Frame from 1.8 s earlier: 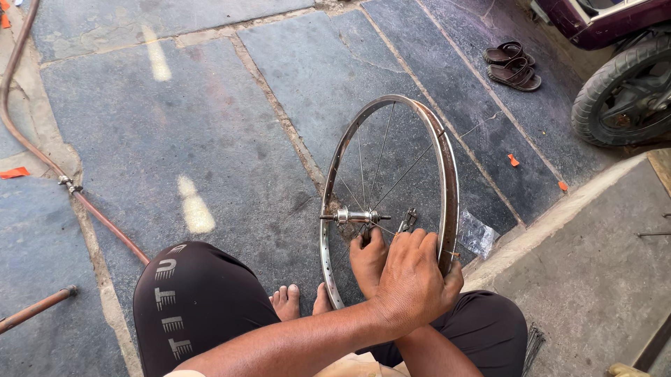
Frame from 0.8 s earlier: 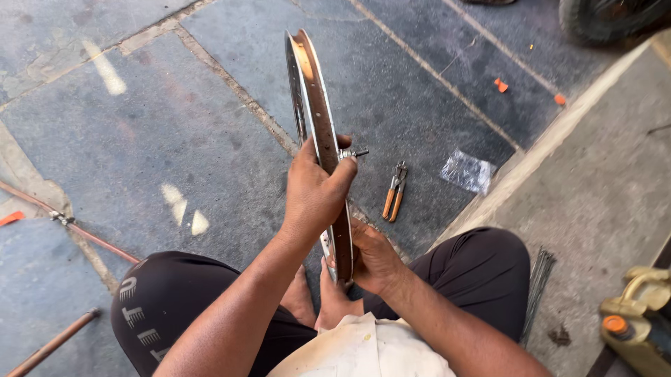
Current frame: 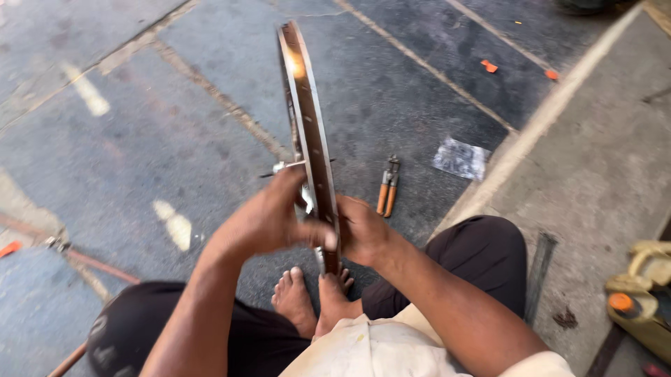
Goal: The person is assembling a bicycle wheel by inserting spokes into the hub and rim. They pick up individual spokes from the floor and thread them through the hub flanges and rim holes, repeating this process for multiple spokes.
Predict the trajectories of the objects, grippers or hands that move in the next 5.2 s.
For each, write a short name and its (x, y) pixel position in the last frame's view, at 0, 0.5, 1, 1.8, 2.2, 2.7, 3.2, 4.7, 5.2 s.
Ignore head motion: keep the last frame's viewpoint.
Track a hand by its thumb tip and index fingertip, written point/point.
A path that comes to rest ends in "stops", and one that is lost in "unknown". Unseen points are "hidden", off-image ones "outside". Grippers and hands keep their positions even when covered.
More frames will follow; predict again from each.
bicycle wheel rim with hub: (310, 157) (301, 144) (288, 163) (325, 183) (314, 188) (311, 192) (311, 191) (295, 171) (279, 162)
left hand: (336, 225)/(309, 160) (311, 212)/(307, 209) (320, 224)/(324, 233) (363, 200)/(342, 182) (358, 208)/(344, 197) (362, 212)/(346, 197) (362, 212)/(348, 192) (319, 171)/(308, 161) (295, 165)/(290, 139)
right hand: (327, 194)/(312, 207) (546, 253)/(555, 252) (564, 322)/(572, 323) (389, 197)/(387, 182) (342, 191)/(345, 181) (333, 190)/(347, 171) (339, 189)/(323, 153) (323, 236)/(312, 241) (307, 226)/(298, 226)

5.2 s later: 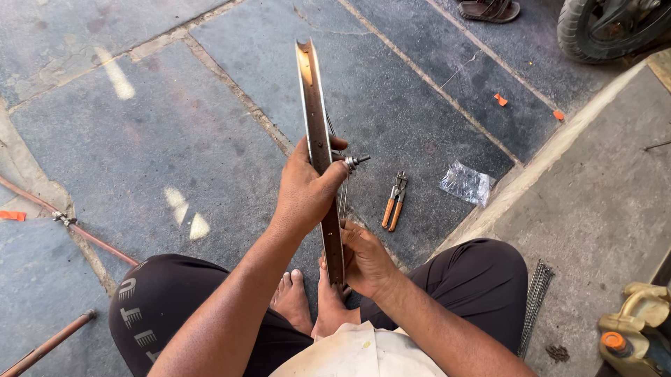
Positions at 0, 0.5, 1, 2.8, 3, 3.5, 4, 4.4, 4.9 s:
bicycle wheel rim with hub: (324, 165) (338, 171) (331, 160) (319, 182) (318, 186) (332, 192) stops
left hand: (342, 168)/(338, 146) (358, 200)/(328, 150) (329, 212)/(322, 206) (349, 183)/(328, 178) (351, 188)/(329, 182) (380, 205)/(365, 192) (381, 210)/(371, 197) (382, 213)/(370, 206) (383, 215)/(371, 199)
right hand: (340, 228)/(329, 228) (354, 211)/(336, 220) (480, 243)/(484, 239) unknown

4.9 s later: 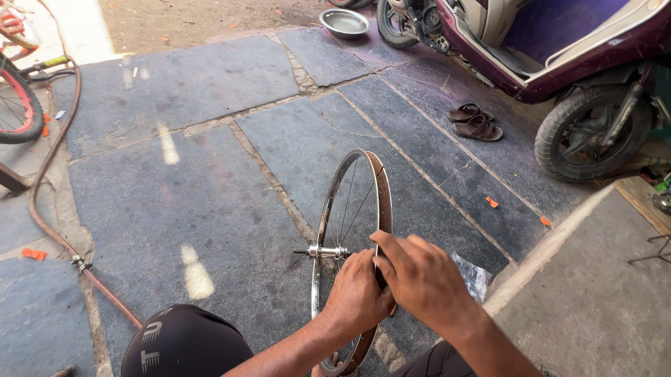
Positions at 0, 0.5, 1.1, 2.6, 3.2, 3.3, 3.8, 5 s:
bicycle wheel rim with hub: (350, 258) (351, 257) (351, 257) (351, 255) (349, 264) (345, 266) (338, 271) (330, 263)
left hand: (393, 280)/(383, 265) (392, 284)/(384, 264) (393, 283)/(383, 265) (377, 300)/(371, 279) (335, 265)/(333, 259) (326, 273)/(326, 260) (317, 278)/(317, 279) (303, 290)/(301, 290)
right hand: (379, 260)/(375, 234) (379, 265)/(372, 238) (380, 267)/(371, 238) (343, 264)/(344, 250) (345, 260)/(343, 268) (341, 263)/(340, 271) (351, 244)/(352, 253) (338, 221)/(330, 243)

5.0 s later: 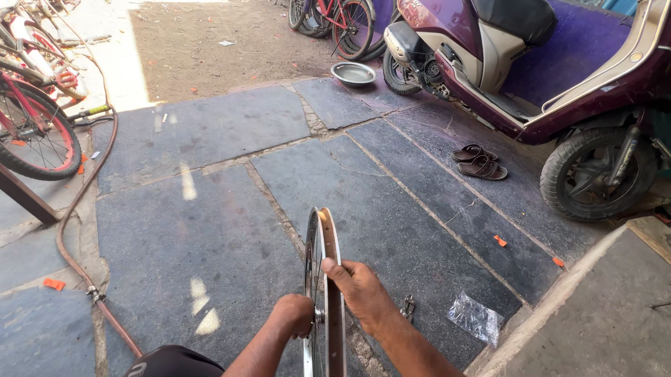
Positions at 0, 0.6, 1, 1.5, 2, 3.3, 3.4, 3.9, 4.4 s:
bicycle wheel rim with hub: (325, 304) (319, 300) (324, 302) (327, 313) (328, 319) (296, 326) (295, 331) (291, 321) (304, 328)
left hand: (299, 332)/(298, 332) (308, 304)/(307, 306) (308, 305)/(307, 309) (308, 324)/(308, 325) (307, 321)/(287, 293) (254, 298)/(279, 302) (254, 302)/(279, 307) outside (261, 298)/(286, 303)
right hand: (329, 261)/(323, 283) (329, 360)/(343, 350) (335, 325)/(343, 313) (326, 318)/(325, 327) (328, 331)/(330, 334) (391, 346)/(399, 344) (391, 343)/(400, 345) outside outside

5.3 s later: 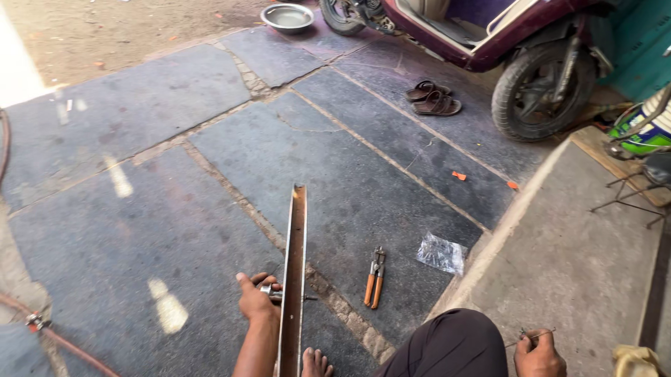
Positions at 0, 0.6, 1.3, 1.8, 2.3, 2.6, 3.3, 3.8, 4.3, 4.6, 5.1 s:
bicycle wheel rim with hub: (292, 291) (313, 278) (301, 282) (317, 294) (314, 293) (315, 295) (320, 258) (293, 273) (311, 279) (301, 292) (304, 292)
thin metal spoke: (529, 337) hidden hidden (417, 278) (390, 271) (370, 269) hidden hidden hidden hidden hidden
left hand: (238, 277)/(264, 276) (250, 267)/(274, 268) (339, 225)/(336, 239) (372, 241)/(365, 243) (365, 239)/(358, 242) (363, 239)/(358, 243) (250, 235)/(277, 235) (257, 252)/(280, 251) (268, 253)/(294, 253) (262, 263)/(290, 264) (261, 274)/(286, 273)
right hand: (523, 328)/(529, 329) (295, 206)/(323, 170) (456, 313)/(469, 295) (400, 283)/(399, 271) (372, 276)/(371, 267) (371, 280)/(374, 264) (337, 310)/(352, 285) (326, 292)/(329, 283) (326, 297)/(324, 290) (315, 315)/(321, 307) (304, 312)/(307, 300)

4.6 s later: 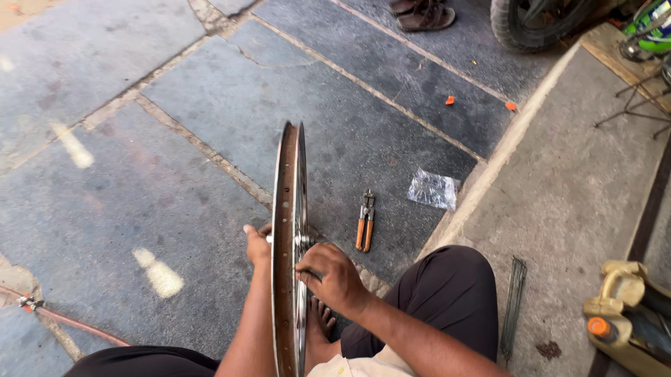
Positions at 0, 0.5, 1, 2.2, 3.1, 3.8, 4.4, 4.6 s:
bicycle wheel rim with hub: (289, 246) (292, 246) (307, 250) (300, 250) (299, 246) (273, 232) (286, 198) (281, 194)
left hand: (244, 223)/(274, 220) (245, 234)/(271, 230) (248, 240)/(274, 235) (245, 232)/(271, 229) (257, 210)/(256, 225) (274, 213)/(287, 210) (302, 217)/(298, 210) (294, 213)/(294, 203)
right hand: (297, 277)/(301, 268) (284, 275)/(287, 262) (282, 254)/(277, 242) (303, 250)/(304, 256) (294, 257)/(287, 244) (425, 222)/(433, 206) (578, 268)/(586, 268) (590, 269)/(597, 269)

